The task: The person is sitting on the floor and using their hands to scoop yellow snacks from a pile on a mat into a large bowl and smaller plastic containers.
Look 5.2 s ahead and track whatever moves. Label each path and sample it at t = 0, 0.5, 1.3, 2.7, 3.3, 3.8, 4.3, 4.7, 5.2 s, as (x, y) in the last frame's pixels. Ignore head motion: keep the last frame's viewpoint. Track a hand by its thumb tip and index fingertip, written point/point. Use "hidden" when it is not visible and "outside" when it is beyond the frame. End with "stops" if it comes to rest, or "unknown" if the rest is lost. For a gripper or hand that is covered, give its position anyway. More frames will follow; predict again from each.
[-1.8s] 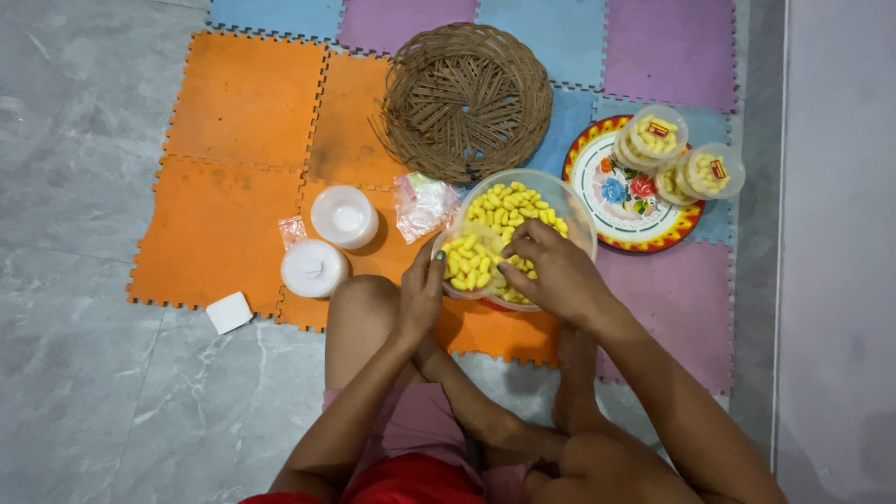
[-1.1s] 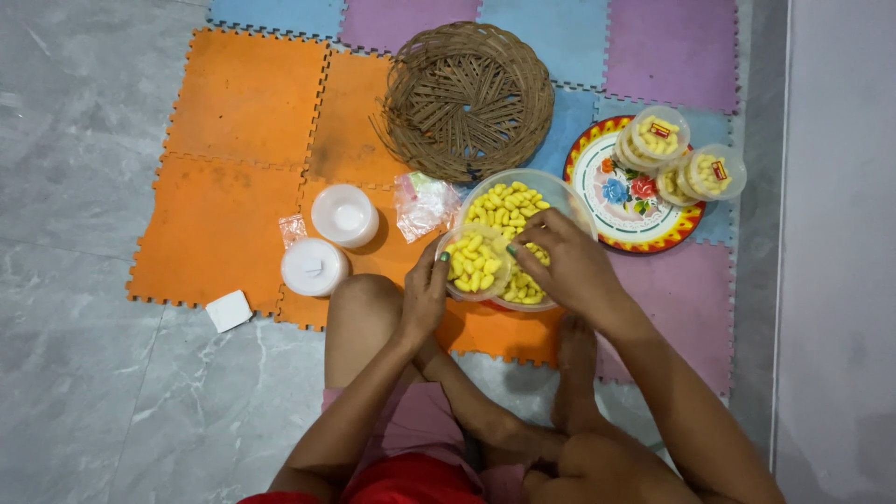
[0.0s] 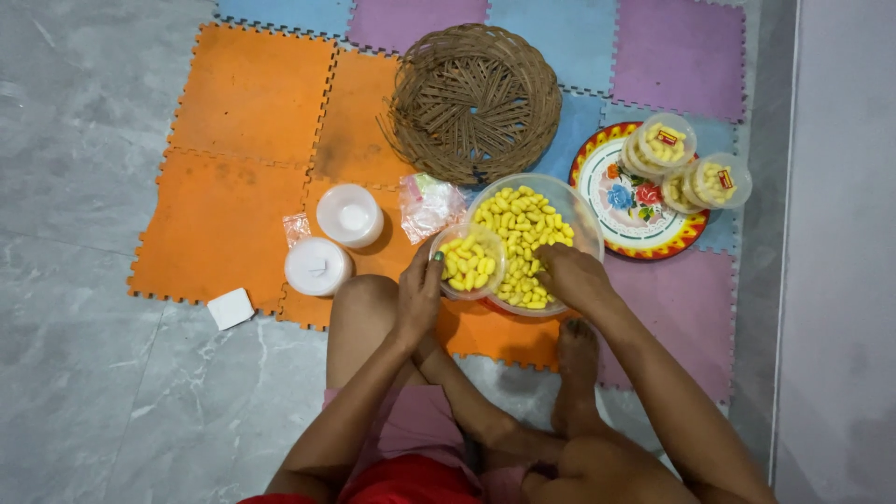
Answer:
right hand: (540, 278)/(537, 259) (545, 287)/(535, 272) (540, 257)/(531, 241) (567, 229)/(556, 211) (533, 261)/(525, 239) (517, 264)/(511, 238) (518, 263)/(517, 253) (526, 257)/(521, 240) (543, 230)/(536, 213)

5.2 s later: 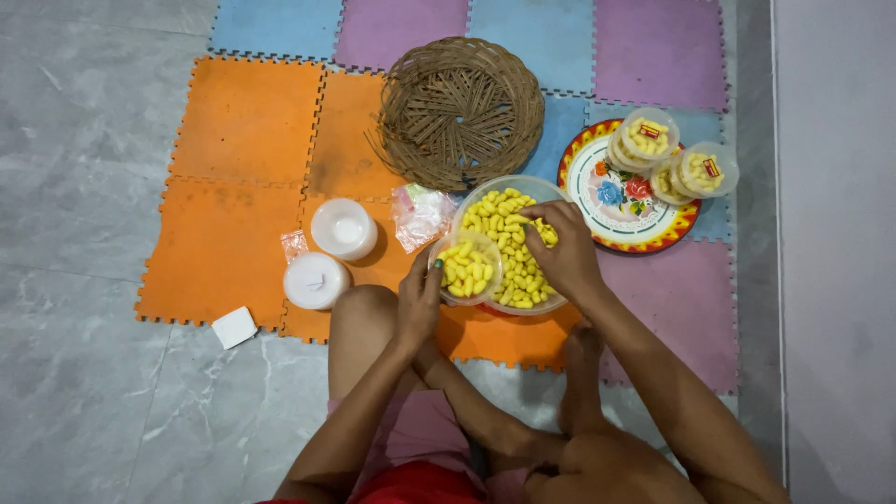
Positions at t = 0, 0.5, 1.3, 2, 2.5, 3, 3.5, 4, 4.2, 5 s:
left hand: (436, 262)/(439, 243) (434, 266)/(438, 247) (428, 266)/(429, 245) (432, 259)/(435, 244) (444, 263)/(445, 246) (444, 264)/(443, 247) (443, 264)/(445, 246) (446, 266)/(457, 243) (444, 264)/(455, 243) (436, 256)/(438, 235)
right hand: (530, 229)/(521, 213) (485, 263)/(476, 255) (556, 227)/(545, 217) (520, 245)/(512, 227) (515, 249)/(512, 234) (514, 246)/(508, 233) (517, 241)/(509, 229) (488, 260)/(472, 247) (482, 268)/(469, 260) (524, 231)/(506, 220)

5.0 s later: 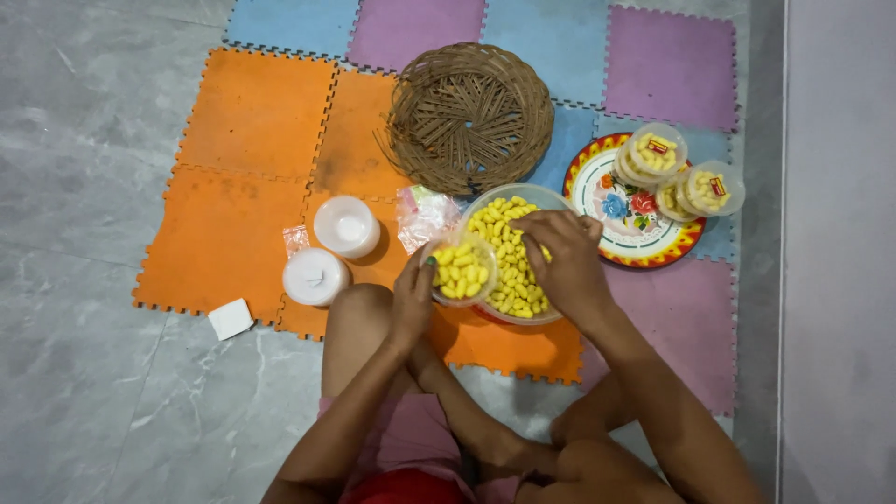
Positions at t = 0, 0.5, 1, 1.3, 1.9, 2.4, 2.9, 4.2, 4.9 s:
left hand: (438, 260)/(441, 238) (419, 258)/(423, 236) (429, 259)/(433, 236) (427, 261)/(428, 240) (420, 259)/(434, 236) (422, 260)/(437, 238) (444, 261)/(449, 237) (420, 258)/(423, 239) (423, 261)/(427, 242)
right hand: (528, 240)/(511, 228) (526, 262)/(516, 253) (503, 271)/(496, 262) (496, 284)/(492, 267) (500, 275)/(492, 261) (525, 252)/(519, 236) (476, 293)/(469, 280) (544, 261)/(535, 248) (533, 267)/(527, 244)

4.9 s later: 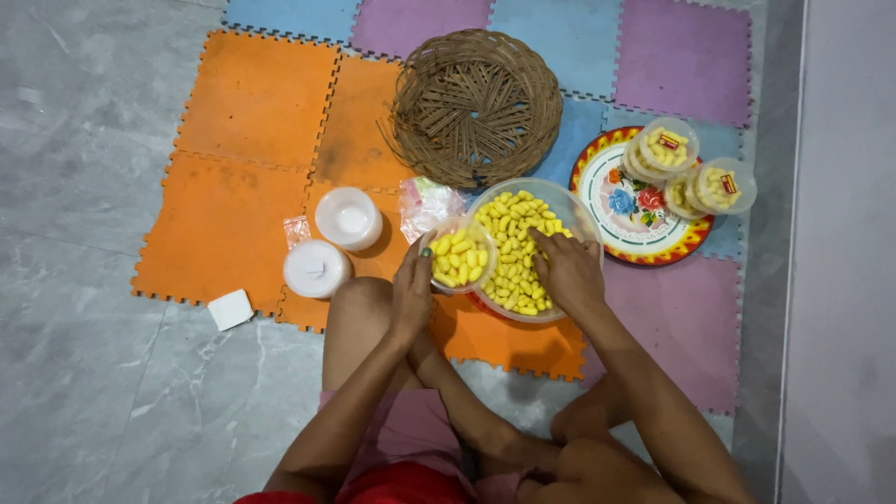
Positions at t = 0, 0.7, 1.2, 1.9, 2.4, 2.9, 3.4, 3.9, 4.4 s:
small clear plastic container of yellow snacks: (458, 256) (461, 257) (467, 259) (471, 262) (451, 252) (461, 259) (470, 266) (477, 267) (480, 270)
left hand: (426, 250)/(430, 231) (430, 249)/(436, 229) (439, 253)/(442, 233) (441, 255)/(444, 234) (419, 246)/(422, 226) (430, 254)/(431, 235) (447, 259)/(450, 236) (449, 260)/(453, 239) (450, 263)/(454, 243)
right hand: (537, 258)/(531, 235) (532, 260)/(535, 248) (538, 236)/(537, 221) (514, 247)/(509, 226) (566, 228)/(561, 210) (545, 260)/(547, 253) (544, 261)/(548, 251) (548, 262)/(548, 253) (553, 259)/(547, 246)

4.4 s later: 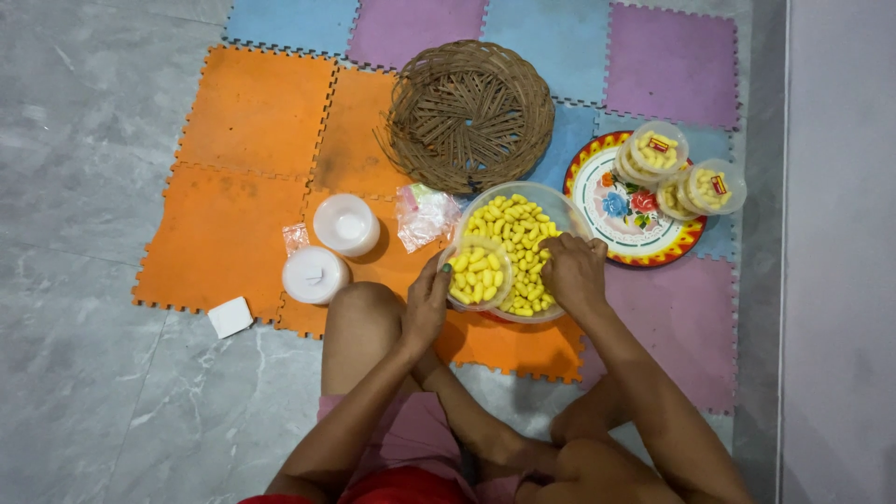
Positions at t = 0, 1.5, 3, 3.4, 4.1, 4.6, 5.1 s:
right hand: (549, 263)/(543, 250) (547, 246)/(531, 233) (545, 252)/(534, 234) (538, 252)/(536, 242) (540, 252)/(537, 242) (545, 246)/(542, 232) (494, 258)/(487, 246)

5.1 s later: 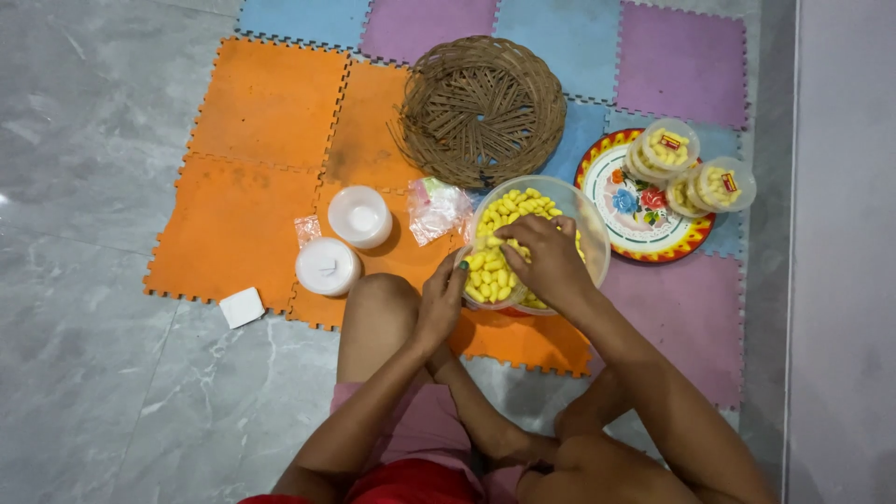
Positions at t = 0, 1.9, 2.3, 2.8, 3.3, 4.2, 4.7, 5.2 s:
small clear plastic container of yellow snacks: (491, 274) (283, 272) (263, 279) (390, 260) (544, 278) (594, 272) (592, 254) (596, 268)
clear round lid with red label: hidden hidden (312, 256) (446, 270) (561, 289) (594, 269) (592, 251) (596, 267)
left hand: (463, 262)/(466, 247) (240, 284)/(247, 263) (221, 290)/(231, 267) (353, 258)/(371, 235) (512, 257)/(530, 243) (580, 244)/(591, 259) (578, 241)/(574, 229) (584, 243)/(591, 235)
right hand: (506, 249)/(500, 238) (309, 288)/(309, 264) (330, 254)/(325, 247) (487, 261)/(481, 267) (599, 303)/(597, 290) (631, 268)/(608, 252) (636, 242)/(612, 232) (621, 241)/(597, 240)

